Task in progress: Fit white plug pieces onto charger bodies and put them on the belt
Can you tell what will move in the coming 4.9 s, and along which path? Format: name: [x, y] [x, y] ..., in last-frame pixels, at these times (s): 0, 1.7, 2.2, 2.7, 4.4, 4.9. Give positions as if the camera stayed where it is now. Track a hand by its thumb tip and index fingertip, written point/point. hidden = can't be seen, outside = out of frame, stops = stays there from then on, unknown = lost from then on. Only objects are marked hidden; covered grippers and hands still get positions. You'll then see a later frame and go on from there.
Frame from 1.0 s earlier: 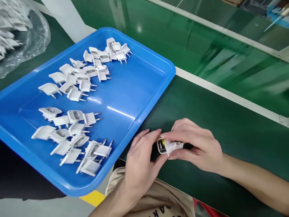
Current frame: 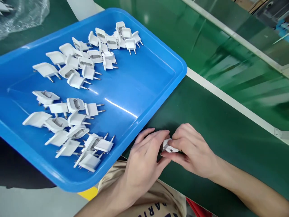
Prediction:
white charger body: [165, 146] [248, 137] outside hidden hidden hidden
white two-pin plug piece: [171, 146] outside outside hidden hidden hidden
white charger body: hidden hidden hidden outside outside [112, 51]
right hand: [165, 152]/[170, 152] [222, 139]/[230, 126] outside [203, 122]/[203, 111] outside/[169, 1] outside

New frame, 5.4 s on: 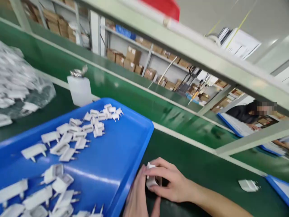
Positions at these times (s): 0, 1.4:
white charger body: [151, 177] [156, 183]
left hand: [149, 190]/[144, 168] [156, 187]/[157, 177]
right hand: [153, 186]/[145, 174] [162, 182]/[161, 184]

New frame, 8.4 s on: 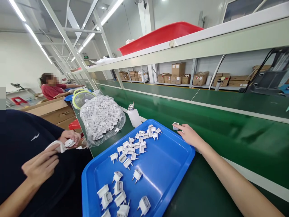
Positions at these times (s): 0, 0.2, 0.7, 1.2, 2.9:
white charger body: [176, 126] [178, 127] [183, 131] outside outside
right hand: [176, 132]/[175, 126] [177, 133]/[177, 129] [181, 131]/[180, 130] outside outside

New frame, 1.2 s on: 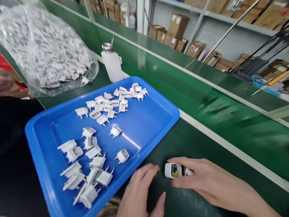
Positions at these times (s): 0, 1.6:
white charger body: [173, 171] [171, 182]
left hand: [162, 192]/[162, 168] [187, 198]/[170, 178]
right hand: [191, 176]/[175, 186] [185, 174]/[187, 175]

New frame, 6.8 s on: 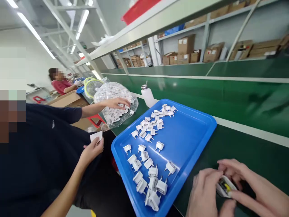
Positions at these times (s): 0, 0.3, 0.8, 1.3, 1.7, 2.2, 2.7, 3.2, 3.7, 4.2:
white charger body: [225, 186] [228, 201] [226, 198] [223, 195] [223, 196] [225, 197] [226, 198] [224, 196] [223, 197] [229, 202]
white two-pin plug piece: [171, 168] [171, 168] [168, 161] [195, 175] [230, 193] [232, 197] [234, 196] [230, 195] [229, 198] [225, 187]
left hand: [231, 207]/[224, 176] [236, 213]/[231, 190] unknown
right hand: [229, 186]/[218, 163] [235, 173]/[227, 156] [174, 163]/[168, 160] unknown

